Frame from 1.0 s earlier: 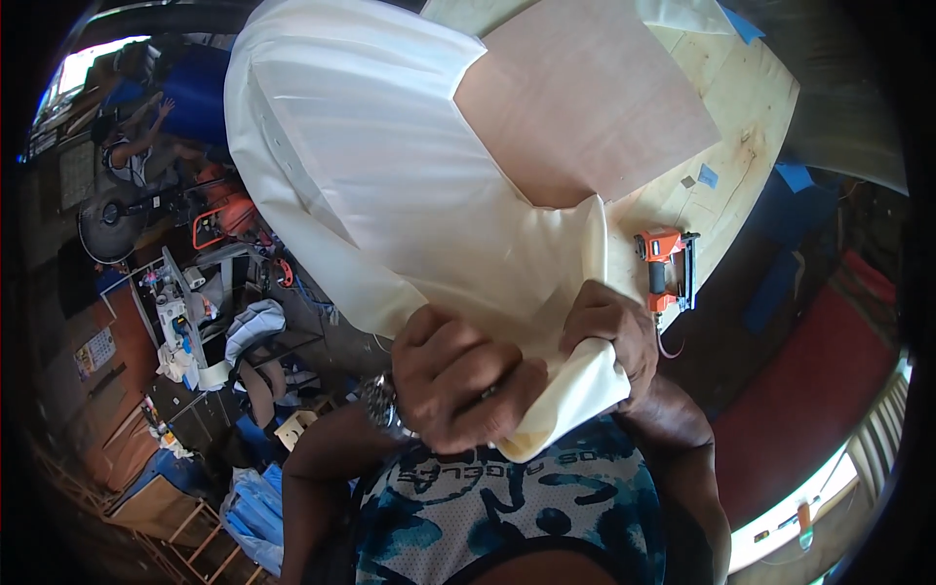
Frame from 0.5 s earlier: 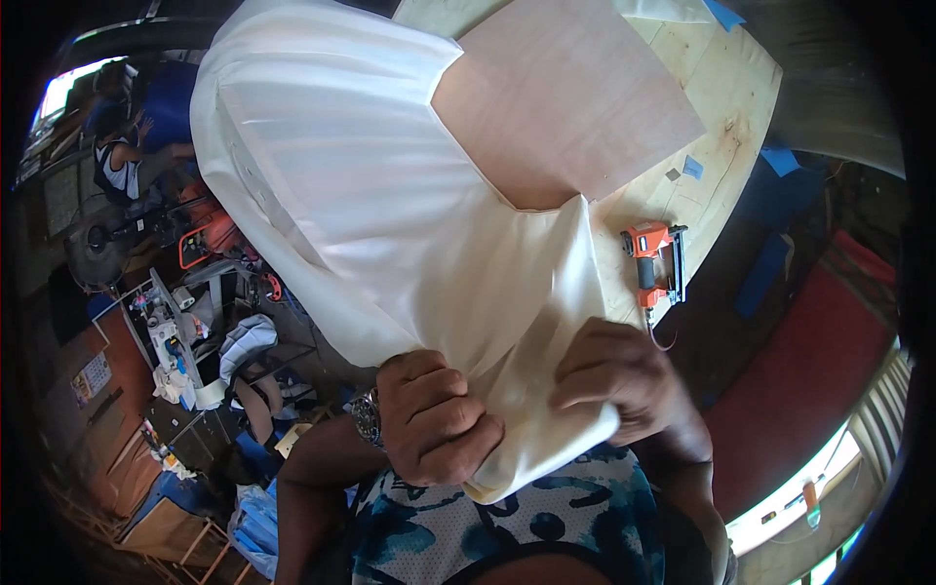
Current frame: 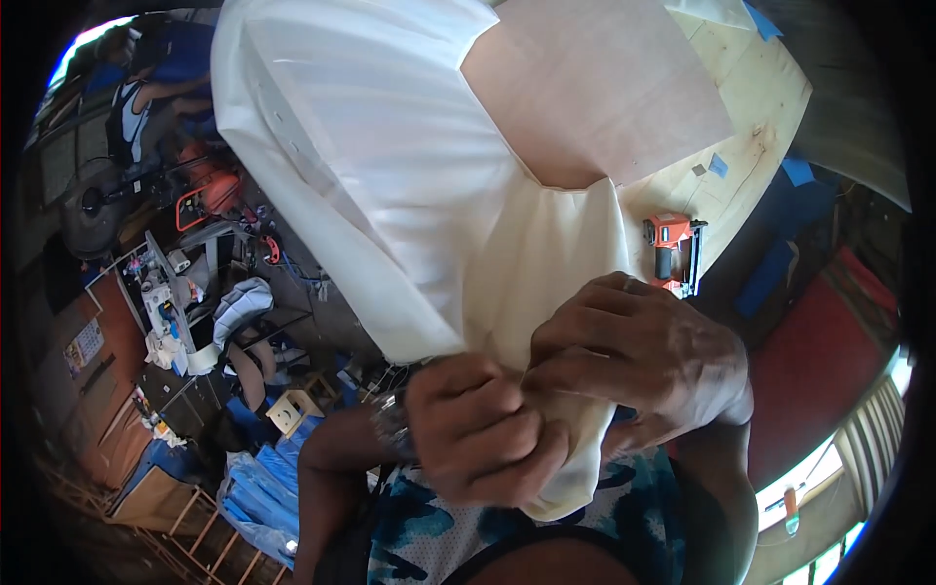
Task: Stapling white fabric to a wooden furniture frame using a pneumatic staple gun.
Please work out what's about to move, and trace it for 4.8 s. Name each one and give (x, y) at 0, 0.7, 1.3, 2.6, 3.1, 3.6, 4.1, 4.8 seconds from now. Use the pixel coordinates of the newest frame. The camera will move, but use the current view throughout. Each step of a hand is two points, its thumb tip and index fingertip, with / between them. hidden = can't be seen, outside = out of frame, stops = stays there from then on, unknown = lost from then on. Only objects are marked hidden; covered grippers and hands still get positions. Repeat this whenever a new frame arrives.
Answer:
white fabric: (439, 227) (466, 266) (376, 168) (443, 181) (453, 192) (434, 185) (393, 157) (497, 133)
orange pneumatic staple gun: (673, 252) (673, 252) (673, 252) (673, 252) (673, 252) (673, 252) (681, 235) (550, 214)
left hand: (551, 435)/(556, 433) (431, 337)/(460, 312) (498, 340)/(509, 319) (431, 352)/(453, 349) (460, 329)/(481, 331) (437, 302)/(454, 295) (500, 304)/(480, 289) (389, 372)/(386, 367)
right hand: (582, 451)/(551, 384) (550, 511)/(562, 458) (540, 356)/(538, 324) (449, 382)/(473, 360) (522, 346)/(498, 359) (483, 422)/(490, 412) (660, 246)/(677, 237) (622, 330)/(637, 329)

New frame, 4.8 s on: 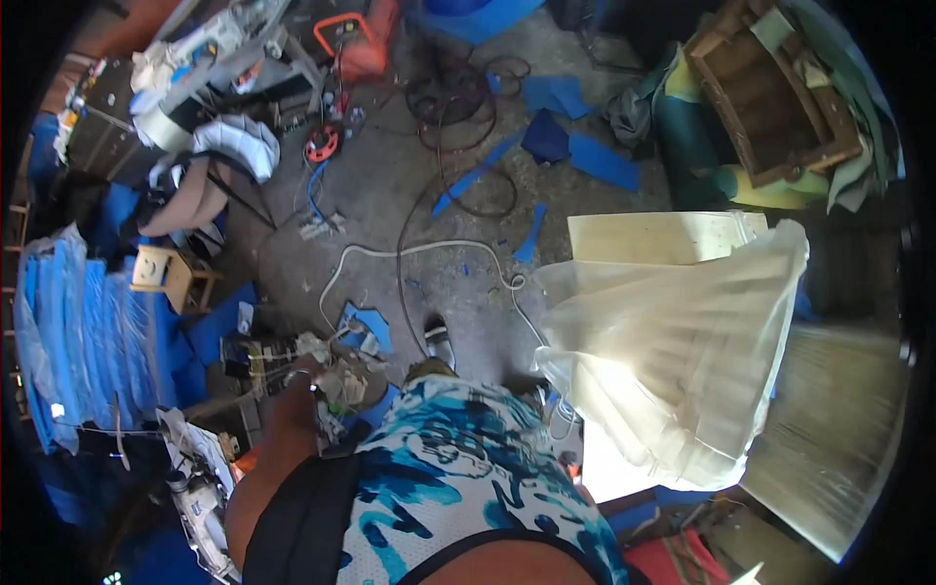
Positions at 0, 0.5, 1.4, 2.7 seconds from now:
orange pneumatic staple gun: (588, 388) (546, 321) outside hidden
left hand: (320, 372)/(318, 365) (421, 252)/(418, 253) (383, 174)/(377, 182) (434, 176)/(428, 176)
right hand: (573, 492)/(576, 497) (542, 323)/(535, 335) outside outside

